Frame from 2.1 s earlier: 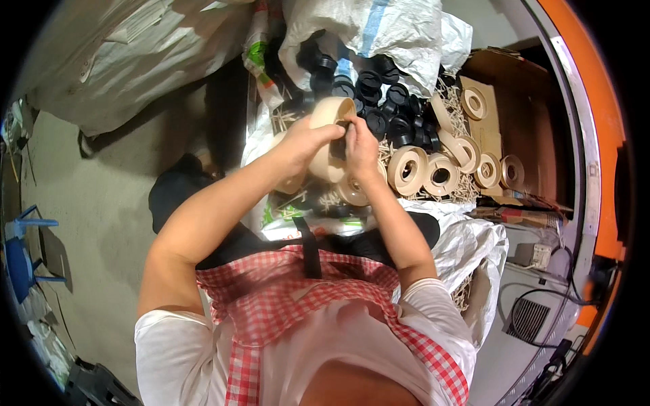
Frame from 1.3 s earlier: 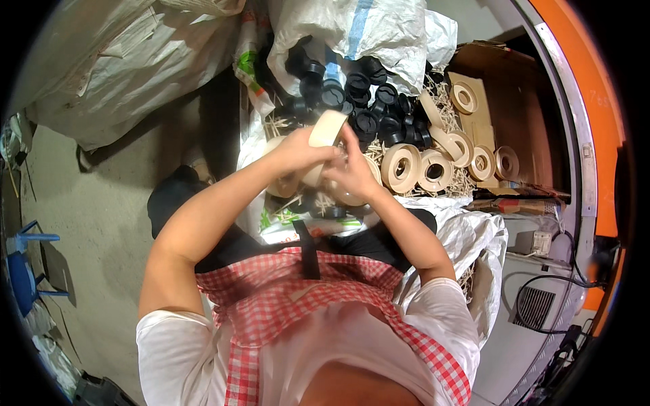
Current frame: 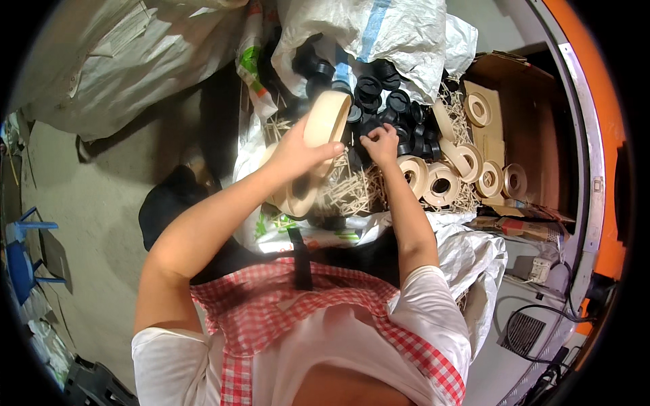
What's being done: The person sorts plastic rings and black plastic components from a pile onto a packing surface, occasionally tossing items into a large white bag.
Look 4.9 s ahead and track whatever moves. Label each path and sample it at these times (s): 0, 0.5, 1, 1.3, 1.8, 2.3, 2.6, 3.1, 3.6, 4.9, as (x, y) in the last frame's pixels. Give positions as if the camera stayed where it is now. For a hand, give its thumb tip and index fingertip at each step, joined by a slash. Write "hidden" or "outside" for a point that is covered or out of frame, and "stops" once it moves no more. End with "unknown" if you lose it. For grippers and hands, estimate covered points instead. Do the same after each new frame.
beige plastic ring: (326, 127) (339, 179) (327, 189) (340, 166) (303, 170) (309, 196) stops
beige plastic ring: (410, 177) (410, 177) (410, 177) (410, 177) (407, 180) (340, 138) (302, 107) (330, 163) (342, 154) (339, 196)
beige plastic ring: (441, 185) (441, 185) (441, 185) (441, 185) (441, 185) (441, 185) (441, 185) (441, 185) (441, 185) (361, 99)
black plastic cap: (370, 132) (352, 178) (342, 186) (330, 180) (312, 170) (315, 191) (315, 191) hidden hidden hidden
black plastic cap: hidden hidden hidden hidden hidden hidden (331, 143) (339, 166) hidden (349, 182)
left hand: (342, 149)/(331, 115) (352, 164)/(358, 155) (345, 167)/(346, 167) (349, 185)/(351, 154) (310, 144)/(294, 122) (325, 137)/(326, 130) (313, 110)/(304, 93) (342, 148)/(346, 141) (350, 171)/(346, 148) (348, 107)/(340, 86)
right hand: (363, 140)/(373, 136) (345, 197)/(345, 165) (338, 202)/(332, 188) (350, 172)/(346, 166) (386, 180)/(403, 167) (342, 157)/(342, 143) (321, 144)/(331, 142) (337, 184)/(342, 177) (359, 160)/(353, 150) (362, 140)/(377, 133)

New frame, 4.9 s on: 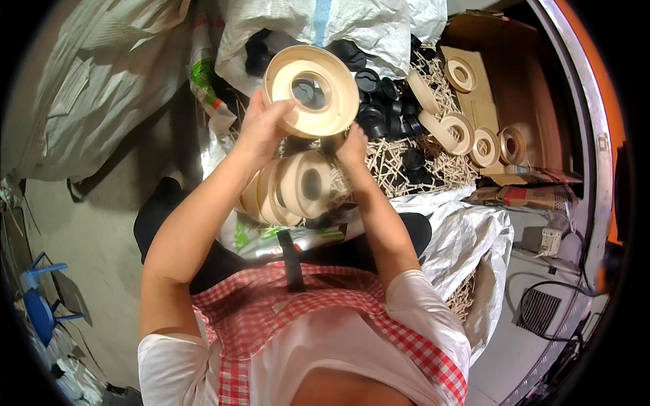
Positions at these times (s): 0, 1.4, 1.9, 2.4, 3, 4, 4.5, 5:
beige plastic ring: (311, 91) (325, 149) (337, 151) (339, 137) (312, 197) stops
beige plastic ring: (437, 131) (437, 131) (437, 131) (437, 131) (399, 129) (343, 163) (345, 163) (348, 143)
black plastic cap: (335, 142) (344, 161) hidden hidden (325, 186) hidden hidden hidden
left hand: (292, 104)/(284, 83) (337, 168)/(337, 137) (353, 171)/(351, 135) (348, 162)/(334, 121) (348, 139)/(344, 131) (355, 156)/(360, 149) (358, 159)/(363, 150) (359, 162)/(357, 143)
right hand: (333, 131)/(349, 119) (325, 174)/(340, 139) (338, 183)/(362, 131) (362, 169)/(367, 144) (375, 156)/(389, 147) (355, 186)/(363, 170) (351, 179)/(353, 152) (363, 154)/(373, 137)

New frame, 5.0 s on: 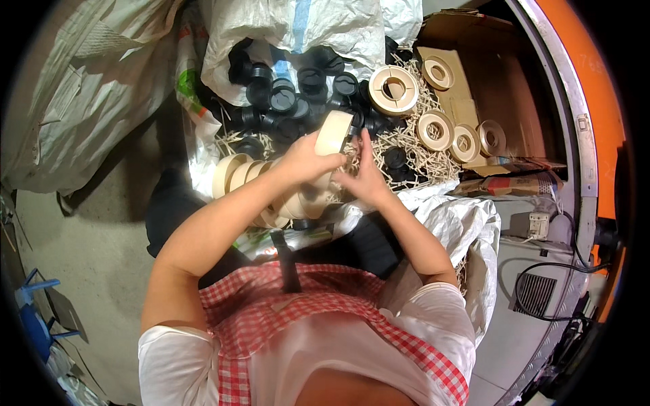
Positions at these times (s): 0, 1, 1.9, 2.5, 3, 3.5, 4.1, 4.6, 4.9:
beige plastic ring: (331, 144) (326, 199) stops
beige plastic ring: (393, 89) (326, 90) (332, 139) (330, 126) (339, 138) (339, 143) (327, 162) (326, 149) (328, 143)
black plastic cap: hidden hidden hidden hidden (352, 146) (346, 155) (339, 164) (334, 161) (341, 153)
left hand: (342, 160)/(339, 143) (301, 98)/(302, 96) (343, 145)/(347, 132) (339, 146)/(334, 127) (341, 160)/(338, 137) (339, 153)/(337, 137) (336, 144)/(336, 146) (333, 145)/(330, 134) (335, 150)/(334, 140)
right hand: (346, 153)/(355, 136) (377, 99)/(352, 87) (334, 169)/(344, 144) (345, 134)/(329, 141) (333, 162)/(352, 131) (338, 171)/(350, 137) (331, 183)/(325, 171) (327, 169)/(330, 141) (327, 172)/(333, 143)

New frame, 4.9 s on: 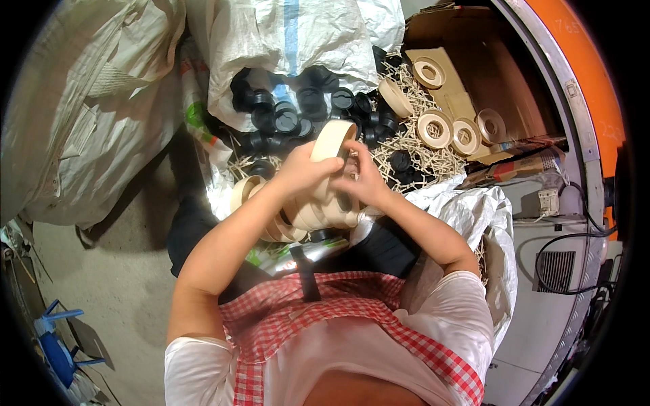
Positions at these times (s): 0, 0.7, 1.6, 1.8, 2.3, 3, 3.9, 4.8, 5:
beige plastic ring: (332, 154) (326, 165) (324, 145) (327, 158) (358, 177) (349, 179) hidden hidden hidden
stack of beige plastic rings: (296, 210) (296, 210) (296, 210) (296, 210) (301, 203) (299, 189) hidden hidden hidden
beige plastic ring: (396, 97) (396, 97) (396, 97) (396, 97) (396, 97) (396, 97) (396, 97) (386, 119) (370, 132)
black plastic cap: (346, 162) (340, 164) hidden hidden (368, 175) hidden hidden hidden hidden
left hand: (340, 160)/(338, 151) (326, 144)/(328, 152) (331, 161)/(325, 147) (332, 172)/(327, 159) (283, 197)/(231, 174) (272, 212)/(225, 178) unknown
right hand: (336, 182)/(337, 154) (343, 183)/(337, 174) (335, 170)/(343, 143) (339, 166)/(345, 143) (352, 183)/(365, 160) (361, 181)/(362, 166) unknown

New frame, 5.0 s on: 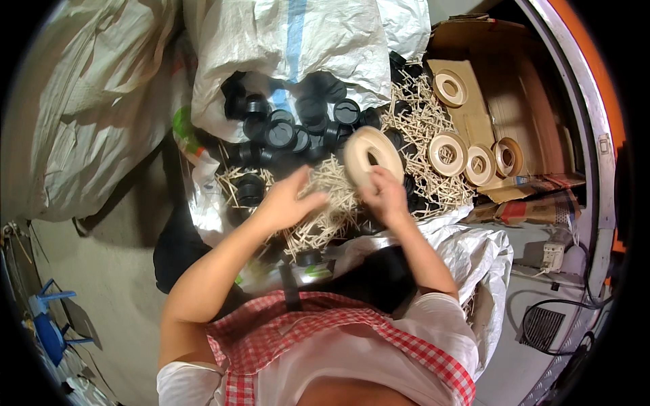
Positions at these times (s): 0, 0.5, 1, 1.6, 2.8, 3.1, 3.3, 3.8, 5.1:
beige plastic ring: (373, 160) (238, 130) (230, 123) (298, 165) (313, 183) (311, 181) (278, 185) (273, 198) (262, 210)
beige plastic ring: (448, 154) (448, 154) (448, 154) (448, 154) (448, 154) (448, 154) (448, 154) (451, 160) (427, 161)
beige plastic ring: (479, 164) (479, 164) (479, 164) (479, 164) (479, 164) (479, 164) (479, 164) (479, 164) (349, 229)
beige plastic ring: (507, 157) (507, 157) (507, 157) (507, 157) (507, 157) (507, 157) (507, 157) (507, 157) (396, 209)
beige plastic ring: hidden hidden (450, 123) (450, 123) (450, 123) (450, 123) (450, 123) (450, 123) (386, 161)
black plastic cap: hidden hidden hidden (344, 182) (327, 175) (322, 174) (281, 184) (266, 205) (255, 216)
left hand: (319, 196)/(303, 165) (260, 132)/(245, 126) (250, 117)/(238, 110) (318, 177)/(308, 150) (324, 193)/(325, 177) (318, 187)/(315, 163) (270, 170)/(246, 154) (269, 180)/(254, 147) (254, 206)/(252, 180)
right hand: (365, 185)/(367, 177) (291, 109)/(293, 89) (320, 153)/(325, 126) (345, 176)/(359, 168) (328, 202)/(340, 187) (338, 186)/(338, 184) (398, 162)/(412, 149) (429, 151)/(450, 134) (433, 157)/(434, 146)

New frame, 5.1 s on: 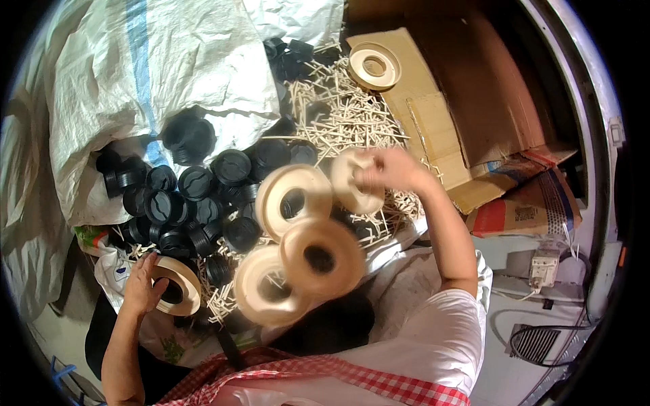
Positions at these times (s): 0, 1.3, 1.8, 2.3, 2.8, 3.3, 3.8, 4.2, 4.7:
beige plastic ring: (171, 286) (166, 306) stops
beige plastic ring: (357, 180) (305, 199) stops
beige plastic ring: (272, 285) (220, 341) stops
beige plastic ring: (321, 258) (297, 283) stops
beige plastic ring: (375, 66) (164, 145) (233, 184) (249, 198) (239, 221) (236, 203) (234, 216) (233, 231) (230, 239)
beige plastic ring: (294, 200) (271, 240) stops
black plastic cap: hidden (207, 216) (175, 276) (207, 287) (191, 315) (190, 316) (190, 316) (189, 316) hidden
left hand: (162, 283)/(153, 254) (90, 250)/(91, 222) (151, 323)/(150, 273) (173, 338)/(175, 290) (166, 320)/(178, 294) (169, 325)/(175, 288) (172, 326)/(179, 292) (161, 322)/(179, 296) (160, 312)/(182, 301)
right hand: (362, 179)/(365, 158) (206, 238)/(210, 218) (177, 295)/(175, 274) (189, 307)/(217, 261) (198, 320)/(174, 298) (178, 309)/(187, 275) (188, 316)/(188, 272) (201, 319)/(170, 317) (191, 325)/(169, 313)

